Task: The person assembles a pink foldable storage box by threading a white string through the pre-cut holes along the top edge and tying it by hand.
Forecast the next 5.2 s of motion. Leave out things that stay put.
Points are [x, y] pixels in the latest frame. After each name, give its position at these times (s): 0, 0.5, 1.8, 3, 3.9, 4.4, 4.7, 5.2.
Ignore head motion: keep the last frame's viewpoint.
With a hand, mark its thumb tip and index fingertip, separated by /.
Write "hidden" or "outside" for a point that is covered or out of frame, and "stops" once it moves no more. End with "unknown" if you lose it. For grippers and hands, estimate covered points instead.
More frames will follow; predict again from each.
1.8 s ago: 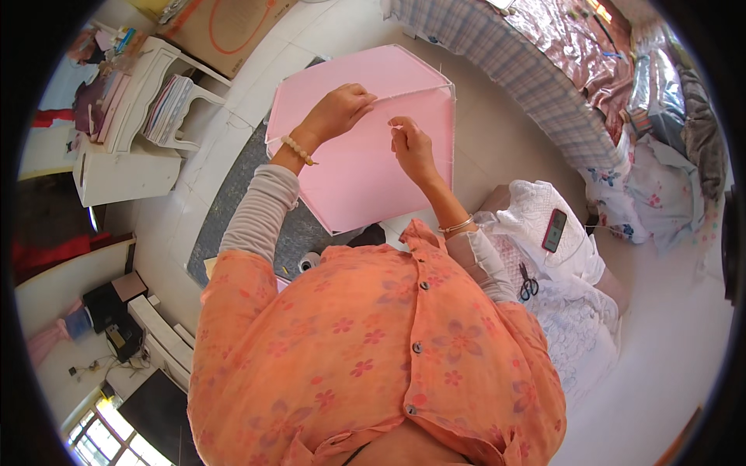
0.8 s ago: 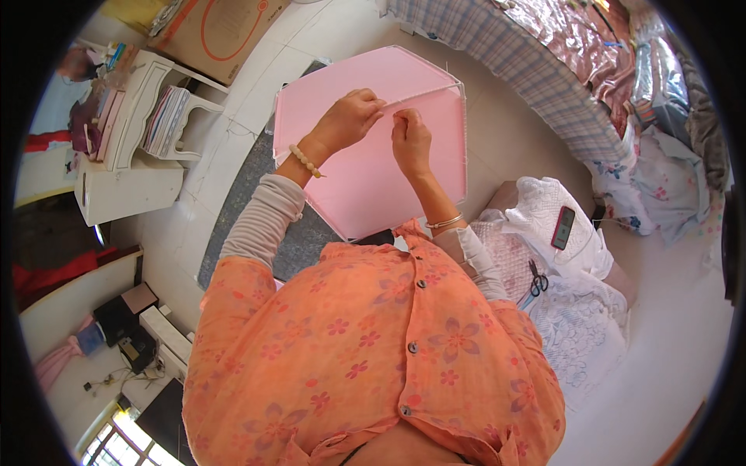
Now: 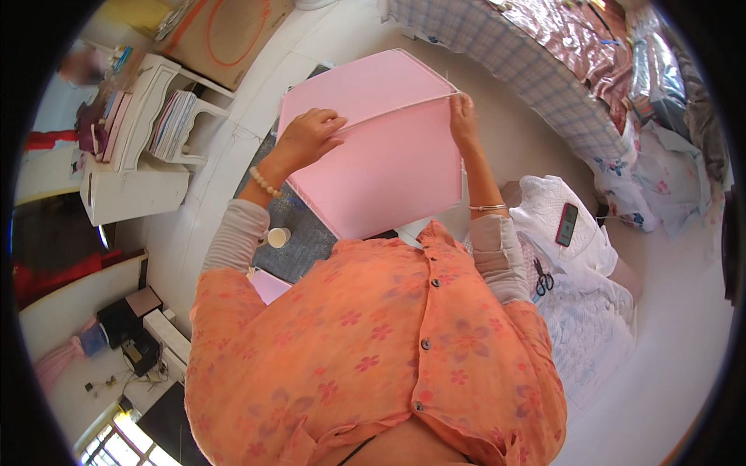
pink foldable storage box: [375, 141] [367, 135] [385, 126] [381, 121] [379, 123] stops
white string with needle: [409, 99] [409, 99] [409, 99] [409, 99] [409, 99] [407, 91] [403, 81] [448, 9]
left hand: [337, 139]/[341, 122] [317, 165]/[313, 153] [318, 161]/[314, 157] [347, 162]/[344, 154] [364, 113]/[358, 103] [362, 115]/[362, 106] [363, 115]/[363, 107] [355, 108]/[354, 101]
right hand: [450, 94]/[451, 90] [449, 66]/[445, 65] [708, 212]/[716, 182] [463, 92]/[451, 98] [451, 79]/[448, 76] [373, 77]/[374, 78] [353, 58]/[354, 62] unknown

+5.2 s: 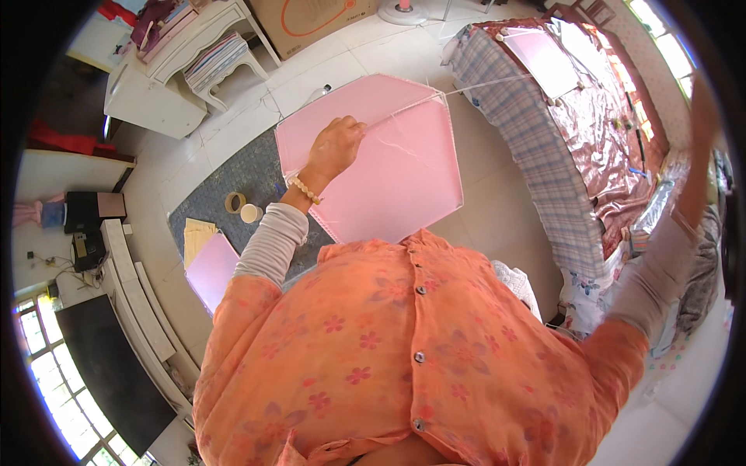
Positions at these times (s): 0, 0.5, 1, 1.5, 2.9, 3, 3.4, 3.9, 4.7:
white string with needle: [484, 85] [487, 145] [415, 141] [407, 141] [397, 131] [397, 133] [412, 132] [498, 149] [401, 138]

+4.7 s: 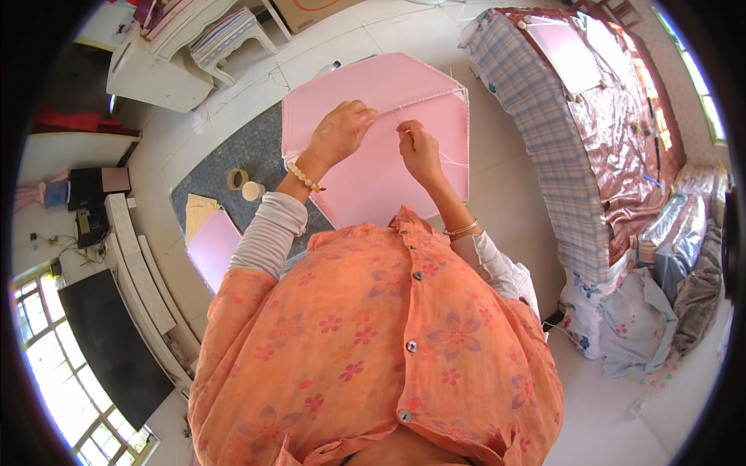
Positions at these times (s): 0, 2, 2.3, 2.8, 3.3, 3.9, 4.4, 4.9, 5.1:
white string with needle: [408, 126] [409, 122] [490, 95] [480, 148] [404, 123] [403, 119] [403, 122] [413, 133] [409, 124]
right hand: [403, 134]/[400, 133] [393, 57]/[387, 60] [645, 130]/[643, 129] [590, 156]/[590, 148] [402, 132]/[397, 126] [402, 126]/[397, 120] [394, 111]/[396, 110] [401, 97]/[407, 98] [384, 70]/[386, 74]

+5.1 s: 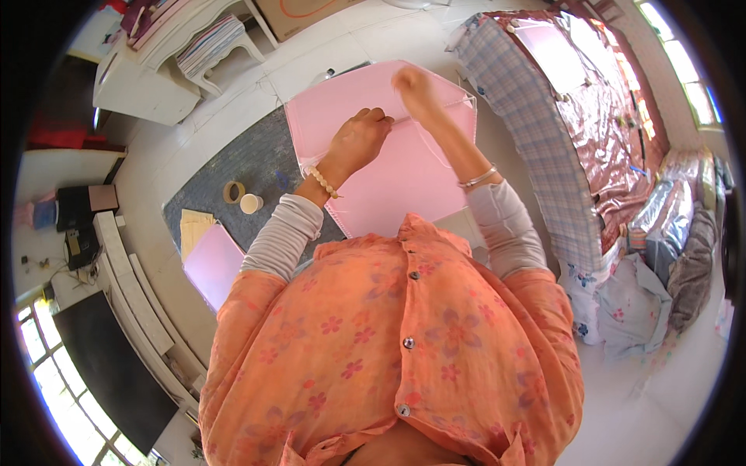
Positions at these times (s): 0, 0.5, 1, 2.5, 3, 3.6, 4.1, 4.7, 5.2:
white string with needle: [420, 133] [424, 150] [427, 164] [404, 141] [401, 135] [405, 152] [416, 140] [492, 197] [399, 140]
left hand: [386, 133]/[389, 126] [383, 117]/[385, 113] [376, 135]/[381, 124] [380, 145]/[384, 134] [381, 142]/[387, 132] [372, 148]/[379, 138] [371, 144]/[375, 138] [368, 132]/[374, 125] [369, 138]/[374, 129]

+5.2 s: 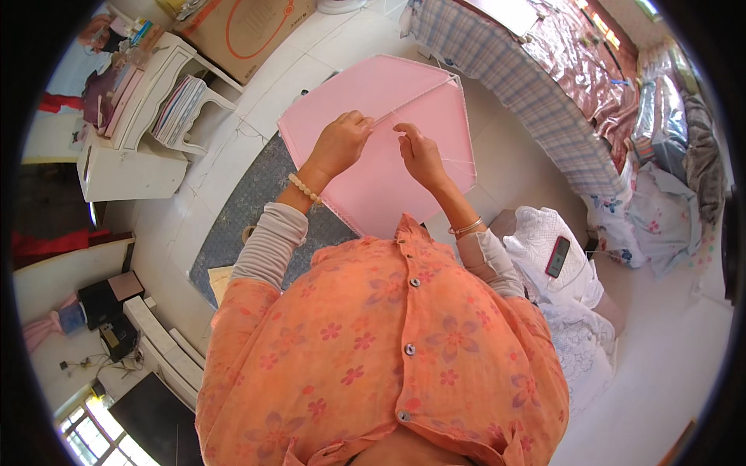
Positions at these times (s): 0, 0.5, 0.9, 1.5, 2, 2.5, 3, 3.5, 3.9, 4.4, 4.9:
white string with needle: [397, 126] [397, 125] [399, 121] [397, 119] [390, 116] [401, 131] [510, 133] [396, 124] [395, 123] [394, 121] [386, 115]
right hand: [401, 138]/[398, 131] [403, 137]/[397, 129] [405, 131]/[398, 123] [398, 122]/[401, 121] [397, 112]/[397, 110] [408, 68]/[403, 76] [701, 206]/[703, 206] [402, 137]/[395, 130] [400, 135]/[393, 127] [397, 129]/[392, 124] [391, 116]/[393, 116]

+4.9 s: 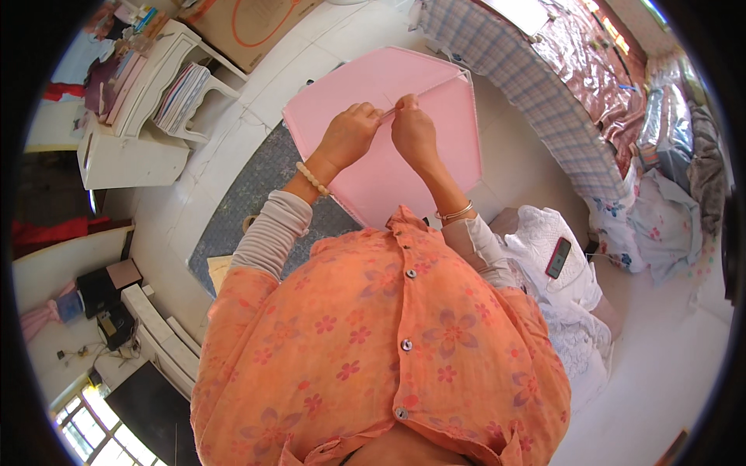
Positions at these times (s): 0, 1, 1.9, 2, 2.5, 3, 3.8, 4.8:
white string with needle: [395, 108] [493, 91] [395, 126] [396, 125] [398, 124] [399, 121] [394, 114] [388, 98]
left hand: [376, 124]/[380, 115] [374, 126]/[377, 119] [363, 133]/[365, 122] [367, 133]/[369, 123] [368, 130]/[369, 120] [366, 131]/[369, 120] [370, 132]/[372, 123] [367, 141]/[372, 130]
right hand: [400, 110]/[402, 109] [608, 92]/[600, 88] [401, 137]/[395, 131] [400, 136]/[393, 129] [402, 136]/[395, 127] [407, 133]/[399, 123] [395, 117]/[398, 115] [393, 71]/[389, 80]

